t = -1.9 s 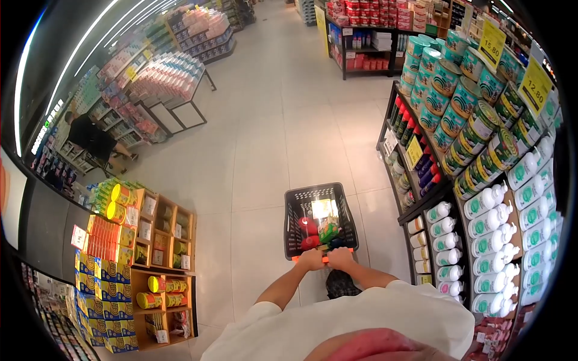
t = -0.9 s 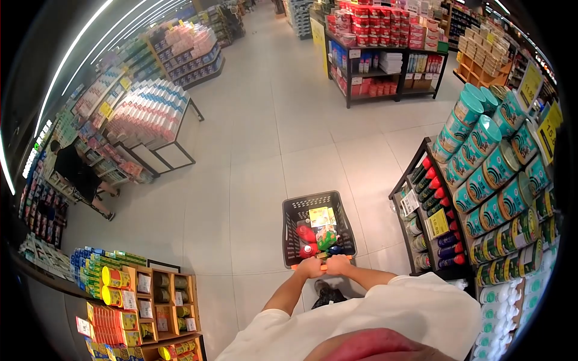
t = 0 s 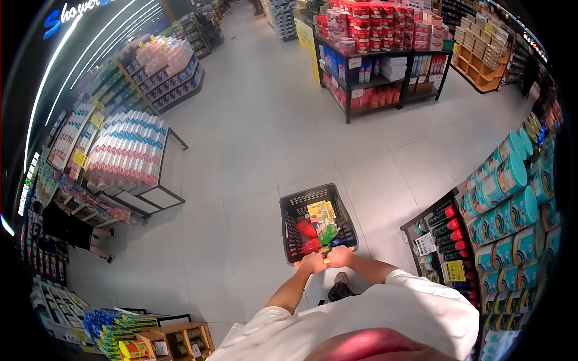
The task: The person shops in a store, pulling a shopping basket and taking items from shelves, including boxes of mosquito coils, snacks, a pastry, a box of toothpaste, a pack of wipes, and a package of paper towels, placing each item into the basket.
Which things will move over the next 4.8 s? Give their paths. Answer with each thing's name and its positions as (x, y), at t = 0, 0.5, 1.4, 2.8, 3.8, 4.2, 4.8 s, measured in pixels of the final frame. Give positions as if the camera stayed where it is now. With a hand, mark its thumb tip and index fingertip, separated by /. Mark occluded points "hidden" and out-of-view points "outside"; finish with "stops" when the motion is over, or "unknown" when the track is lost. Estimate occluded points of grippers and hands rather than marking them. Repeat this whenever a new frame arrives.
black shopping basket with orange handle: (317, 225) (294, 182) (252, 140) (213, 109) (208, 101) (207, 103) hidden
left hand: (329, 263)/(322, 260) (309, 197)/(305, 198) (261, 135)/(258, 136) (209, 100)/(210, 101) (198, 95)/(198, 93) (168, 126)/(169, 127) (135, 135)/(136, 140)
right hand: (330, 263)/(335, 260) (315, 198)/(318, 197) (265, 136)/(267, 135) (215, 101)/(217, 100) (206, 93)/(209, 92) (191, 102)/(194, 102) (138, 126)/(136, 126)

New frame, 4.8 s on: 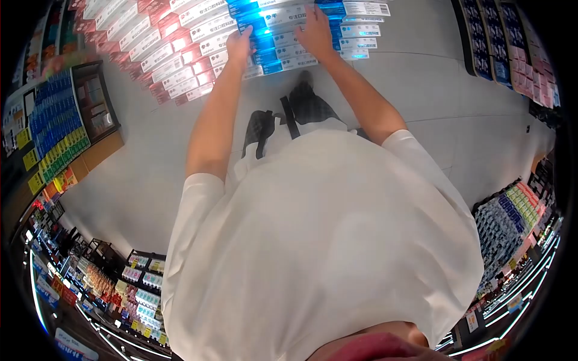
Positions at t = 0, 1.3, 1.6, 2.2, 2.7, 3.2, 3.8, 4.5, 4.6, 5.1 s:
black shopping basket with orange handle: hidden hidden (361, 190) (361, 190) (361, 190) (361, 190) (361, 190) (361, 190) (361, 190) (371, 211)
blue and white toothpaste box: (275, 18) (261, 66) (276, 68) (306, 166) (296, 228) (343, 229) (369, 202) (374, 196) stops
left hand: (252, 29)/(245, 33) (215, 49)/(221, 54) (224, 47)/(233, 57) (260, 163)/(271, 147) (319, 227)/(318, 219) (347, 230)/(341, 224) (361, 204)/(362, 200) (349, 200)/(347, 197) (348, 209)/(345, 205) (333, 241)/(336, 233)
right hand: (298, 27)/(305, 7) (305, 41)/(299, 42) (328, 55)/(311, 73) (336, 221)/(361, 195) (285, 248)/(285, 234) (330, 243)/(329, 232) (362, 203)/(358, 199) (356, 197)/(354, 196) (357, 201)/(354, 200) (337, 244)/(339, 244)

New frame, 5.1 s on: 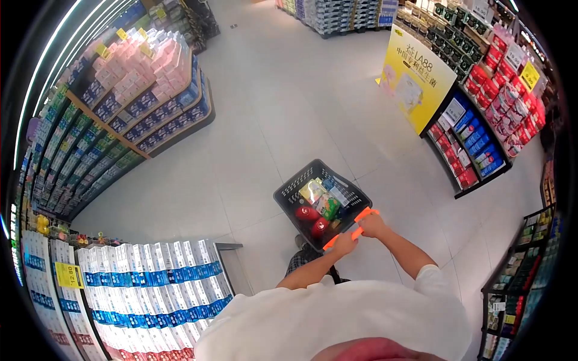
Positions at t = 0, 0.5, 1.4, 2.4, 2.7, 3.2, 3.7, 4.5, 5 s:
black shopping basket with orange handle: (322, 204) (309, 188) (278, 129) (262, 86) (261, 77) (260, 65) (260, 57) (259, 50) (256, 53)
left hand: (358, 240)/(352, 238) (328, 223)/(325, 223) (285, 143)/(282, 144) (257, 80)/(256, 81) (256, 70)/(254, 73) (251, 52)/(250, 54) (250, 43)/(250, 44) (243, 36)/(245, 36) (188, 40)/(186, 42)
right hand: (363, 233)/(365, 228) (339, 215)/(342, 213) (291, 141)/(294, 139) (263, 83)/(266, 82) (259, 69)/(262, 69) (256, 54)/(258, 54) (256, 45)/(258, 45) (249, 37)/(252, 37) (204, 40)/(204, 40)

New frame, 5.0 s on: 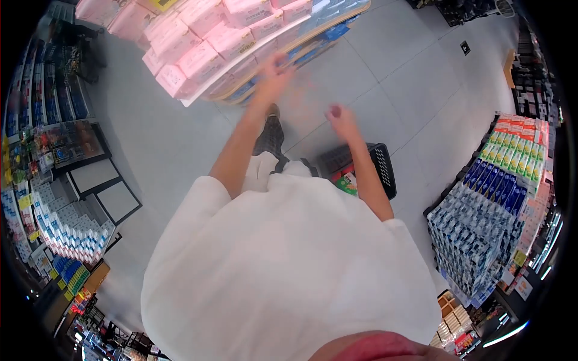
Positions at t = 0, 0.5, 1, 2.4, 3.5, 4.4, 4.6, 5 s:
black shopping basket with orange handle: (359, 171) (359, 171) (359, 171) (359, 171) (384, 215) (405, 201) (419, 193) (442, 190)
pink pack of wipes: (247, 9) (243, 6) outside (359, 194) (390, 171) stops
left hand: (293, 71)/(286, 62) (253, 21)/(228, 5) outside/(287, 6) (360, 192)/(356, 185) (333, 238)/(331, 233) (377, 209)/(378, 206) (403, 190)/(402, 189) (449, 167)/(456, 168)
right hand: (324, 115)/(330, 108) (255, 20)/(265, 1) outside/(315, 1) (357, 201)/(352, 196) (357, 239)/(353, 242) (378, 219)/(377, 218) (399, 192)/(395, 193) (440, 169)/(438, 172)

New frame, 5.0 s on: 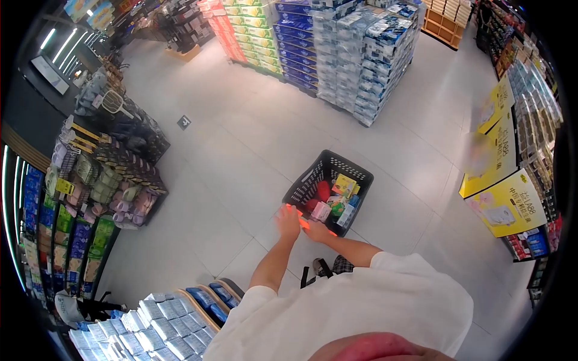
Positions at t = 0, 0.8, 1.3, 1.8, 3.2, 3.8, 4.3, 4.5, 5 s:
black shopping basket with orange handle: (330, 193) (353, 151) (353, 127) (337, 104) (263, 58) (246, 47) (230, 44) (222, 43) (217, 41)
left hand: (296, 219)/(294, 208) (319, 176)/(318, 176) (359, 172)/(356, 173) (365, 135)/(361, 138) (280, 71)/(276, 74) (251, 61)/(248, 64) (236, 55)/(233, 57) (230, 53)/(228, 55) (219, 51)/(217, 53)
right hand: (303, 229)/(308, 226) (324, 188)/(327, 187) (368, 173)/(368, 173) (369, 128)/(369, 129) (285, 72)/(286, 72) (255, 55)/(256, 55) (239, 53)/(240, 53) (234, 52)/(235, 52) (221, 47)/(220, 47)

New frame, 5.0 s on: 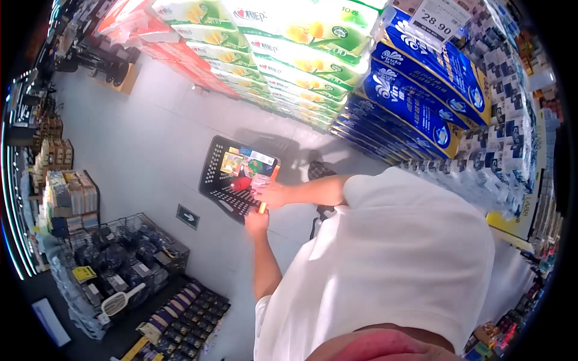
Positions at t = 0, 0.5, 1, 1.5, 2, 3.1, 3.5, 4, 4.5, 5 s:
black shopping basket with orange handle: (239, 178) (227, 132) stops
green and white paper towel package: (303, 20) (303, 20) (300, 31) (323, 67) (313, 63) (292, 100) (271, 134) (216, 165) (226, 166) (231, 160)
left hand: (266, 210)/(260, 212) (239, 66)/(232, 62) (235, 13)/(237, 13) (246, 46)/(254, 49) (245, 42)/(244, 36) (212, 90)/(221, 93) (209, 154)/(215, 153) (185, 179)/(193, 170) (204, 170)/(209, 165) (237, 168)/(237, 172)
right hand: (268, 205)/(261, 199) (363, 52)/(381, 38) (354, 34)/(369, 23) (399, 54)/(389, 54) (396, 46)/(386, 47) (375, 63)/(367, 64) (301, 88)/(296, 79) (223, 157)/(227, 138) (225, 159)/(225, 149) (233, 146)/(233, 143)

